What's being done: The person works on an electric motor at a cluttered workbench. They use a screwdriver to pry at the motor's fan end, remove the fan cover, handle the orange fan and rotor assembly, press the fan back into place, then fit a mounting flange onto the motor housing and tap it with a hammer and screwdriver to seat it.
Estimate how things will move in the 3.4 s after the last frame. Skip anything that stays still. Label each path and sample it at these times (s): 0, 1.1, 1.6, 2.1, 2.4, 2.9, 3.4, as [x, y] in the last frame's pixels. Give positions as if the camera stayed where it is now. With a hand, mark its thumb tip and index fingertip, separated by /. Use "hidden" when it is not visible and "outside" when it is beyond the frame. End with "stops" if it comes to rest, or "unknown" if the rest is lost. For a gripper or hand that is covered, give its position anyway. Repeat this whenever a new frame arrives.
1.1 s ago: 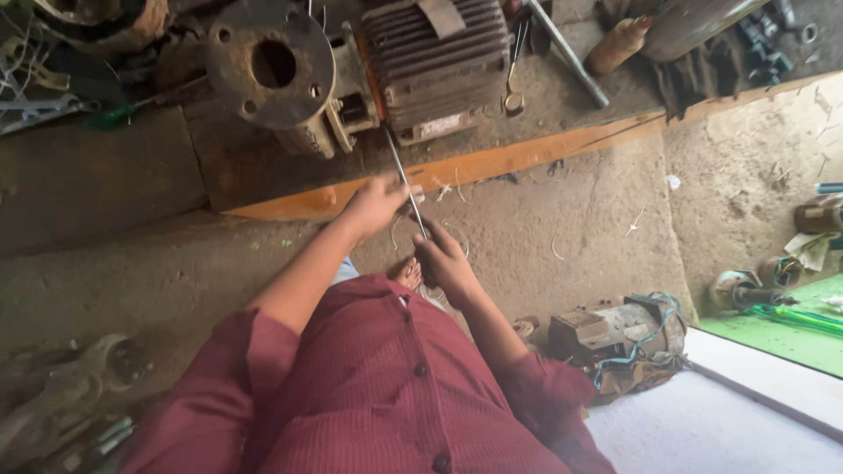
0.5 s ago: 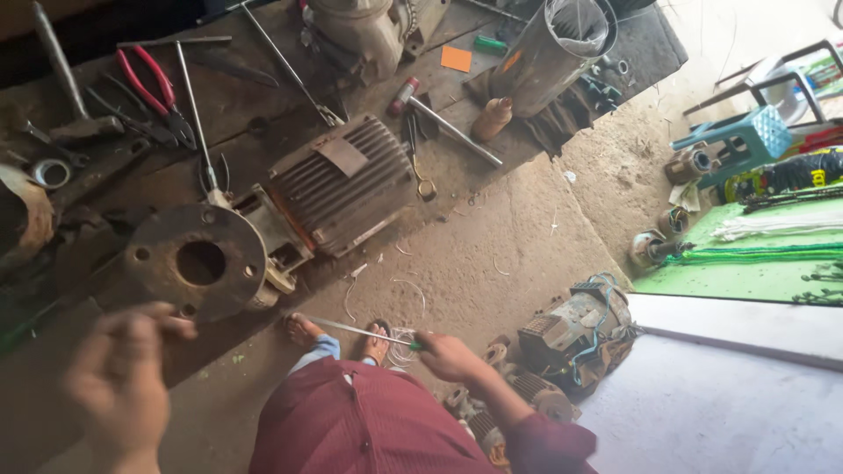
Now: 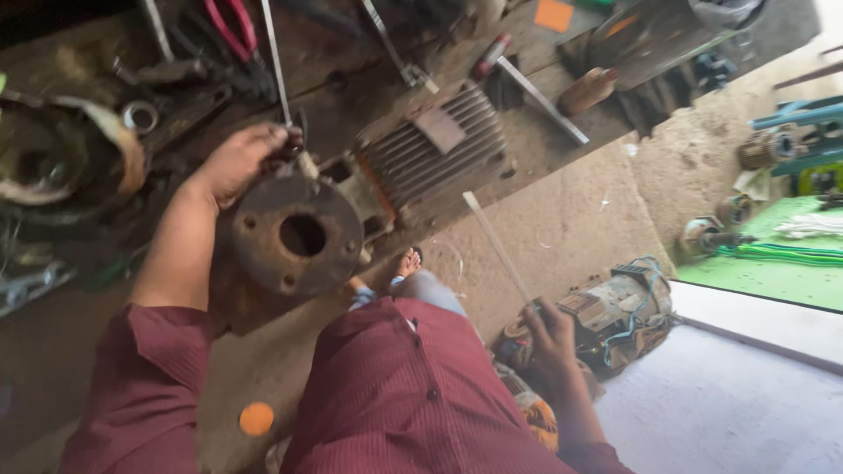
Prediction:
long green-handled screwdriver: [511, 269] [477, 255] [468, 257] [494, 236] [565, 171] [507, 91] [502, 95]
left hand: [299, 120]/[321, 126] [359, 139]/[380, 163] [360, 140]/[389, 165] [292, 120]/[327, 143] [233, 174]/[267, 165] [273, 210]/[260, 204] [255, 173]/[252, 228]
right hand: [524, 308]/[524, 306] [480, 308]/[483, 322] [470, 321]/[472, 333] [499, 303]/[499, 309] [566, 230]/[577, 228] [534, 114]/[541, 103] [483, 80]/[456, 81]

